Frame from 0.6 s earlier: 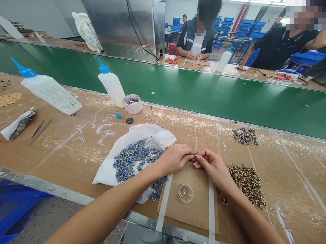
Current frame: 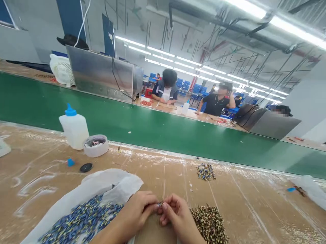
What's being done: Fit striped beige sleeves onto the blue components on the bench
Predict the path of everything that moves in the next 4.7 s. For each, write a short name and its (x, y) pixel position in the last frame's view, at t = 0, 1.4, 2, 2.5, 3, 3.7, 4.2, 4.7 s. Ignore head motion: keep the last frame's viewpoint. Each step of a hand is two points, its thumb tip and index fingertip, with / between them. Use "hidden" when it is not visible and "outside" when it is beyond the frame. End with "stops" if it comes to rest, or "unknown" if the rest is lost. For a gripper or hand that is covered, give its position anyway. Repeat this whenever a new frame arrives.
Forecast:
blue component with striped sleeve: (160, 203) (160, 208) (166, 211) (168, 205) (167, 207) (168, 210) (168, 205) (165, 209)
left hand: (158, 204)/(156, 216) (156, 208)/(156, 218) (161, 211)/(158, 220) (164, 209)/(163, 216) (162, 211)/(161, 220) (169, 211)/(162, 232) (166, 210)/(162, 221) (161, 211)/(159, 223)
right hand: (162, 203)/(162, 209) (159, 211)/(162, 217) (165, 209)/(167, 213) (168, 204)/(169, 210) (168, 209)/(169, 217) (172, 212)/(168, 209) (170, 205)/(168, 207) (167, 210)/(168, 218)

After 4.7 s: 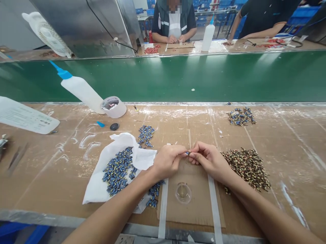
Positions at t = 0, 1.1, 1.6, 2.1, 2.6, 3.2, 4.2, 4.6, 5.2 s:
blue component with striped sleeve: (188, 153) (191, 156) (233, 126) (230, 129) (227, 133) stops
small blue component: hidden hidden hidden hidden (191, 151) (193, 147) (186, 146) (190, 149) (192, 151)
left hand: (185, 154)/(184, 162) (187, 156)/(184, 166) (136, 167)/(137, 167) (155, 154)/(154, 158) (194, 150)/(190, 155) (197, 150)/(194, 149) (187, 148)/(187, 147) (190, 151)/(192, 150) (193, 152)/(194, 151)
right hand: (191, 153)/(193, 159) (191, 156)/(188, 156) (233, 124)/(232, 120) (222, 132)/(219, 131) (193, 152)/(191, 153) (199, 150)/(197, 154) (192, 164)/(187, 160) (185, 189)/(184, 190) (184, 188)/(185, 195)

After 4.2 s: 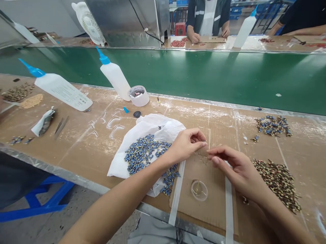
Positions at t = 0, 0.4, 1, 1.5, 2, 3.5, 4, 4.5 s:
small blue component: (206, 142) (209, 146) (211, 149) (212, 151) (210, 150) (206, 147) hidden hidden
thin wooden glue stick: (198, 188) (199, 185) (200, 185) (221, 151) (217, 146) (215, 142) hidden hidden
left hand: (208, 144)/(207, 144) (209, 148)/(211, 148) (212, 150)/(213, 149) (213, 154)/(214, 152) (213, 154)/(213, 152) (208, 149)/(205, 148) (204, 152)/(205, 150) (205, 153)/(206, 151)
right hand: (212, 161)/(206, 156) (201, 183)/(199, 184) (201, 182)/(201, 189) (230, 148)/(228, 146) (227, 144)/(227, 142) (223, 141)/(219, 145) (193, 180)/(191, 180) (190, 185)/(187, 182)

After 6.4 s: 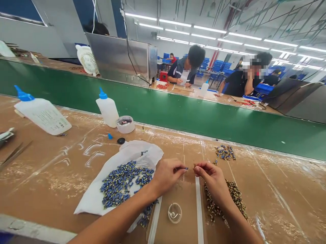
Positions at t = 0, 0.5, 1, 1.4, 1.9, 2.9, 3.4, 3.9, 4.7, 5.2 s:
small blue component: (186, 169) (187, 170) (187, 171) (187, 172) (186, 176) (183, 168) (182, 171) (182, 175) (182, 173) (184, 173)
striped beige sleeve: (195, 165) (190, 168) (191, 169) (190, 171) (188, 175) (185, 168) (183, 170) (183, 174) stops
left hand: (186, 170)/(188, 171) (186, 172)/(187, 175) (188, 172)/(188, 176) (187, 172)/(187, 178) (185, 179)/(182, 184) (181, 170)/(178, 178) (179, 172)/(179, 178) (178, 177)/(180, 183) (180, 175)/(179, 183) (183, 177)/(181, 183)
right hand: (196, 167)/(194, 166) (193, 172)/(192, 171) (193, 174)/(192, 173) (192, 175)/(192, 177) (190, 178)/(192, 185) (185, 169)/(185, 171) (184, 172)/(186, 178) (183, 175)/(184, 182) (185, 174)/(183, 178) (186, 175)/(184, 178)

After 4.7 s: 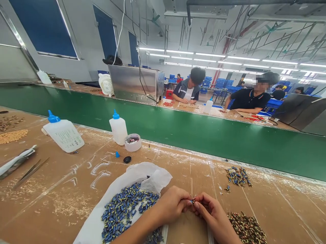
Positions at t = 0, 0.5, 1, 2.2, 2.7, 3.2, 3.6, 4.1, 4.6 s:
small blue component: (192, 201) (194, 202) (198, 202) (217, 184) (252, 188) (251, 189) (250, 190) stops
striped beige sleeve: (193, 201) (196, 201) (199, 201) (220, 184) hidden hidden hidden (246, 190) (246, 190)
small blue component: hidden hidden hidden hidden hidden hidden (151, 181) (194, 195) (200, 192)
left hand: (189, 203)/(188, 214) (192, 206)/(191, 214) (195, 203)/(195, 211) (194, 200)/(196, 203) (141, 208)/(142, 211) (141, 204)/(138, 208) (155, 184)/(154, 181) (200, 189)/(194, 191) (203, 195)/(200, 191)
right hand: (195, 202)/(193, 207) (197, 204)/(194, 207) (200, 203)/(198, 205) (221, 189)/(219, 190) (253, 179)/(247, 182) (241, 184)/(238, 188) (235, 186)/(231, 189) (195, 201)/(193, 199) (203, 199)/(203, 201)

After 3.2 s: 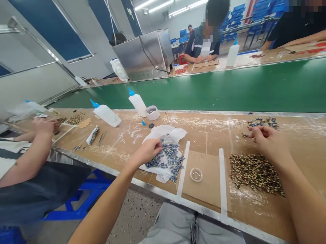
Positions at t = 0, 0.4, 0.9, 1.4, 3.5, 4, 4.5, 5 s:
small blue component: (264, 132) (261, 133) (258, 134) stops
small blue component: hidden (165, 133) (200, 139) (206, 137) (200, 135) (194, 125) (201, 136) (201, 138)
left hand: (161, 148)/(160, 150) (168, 135)/(167, 133) (204, 134)/(201, 137) (206, 137)/(206, 136) (200, 131)/(199, 136) (196, 125)/(194, 129) (202, 135)/(201, 138) (205, 137)/(202, 140)
right hand: (254, 129)/(251, 133) (244, 130)/(240, 134) (200, 142)/(200, 142) (208, 141)/(208, 143) unknown

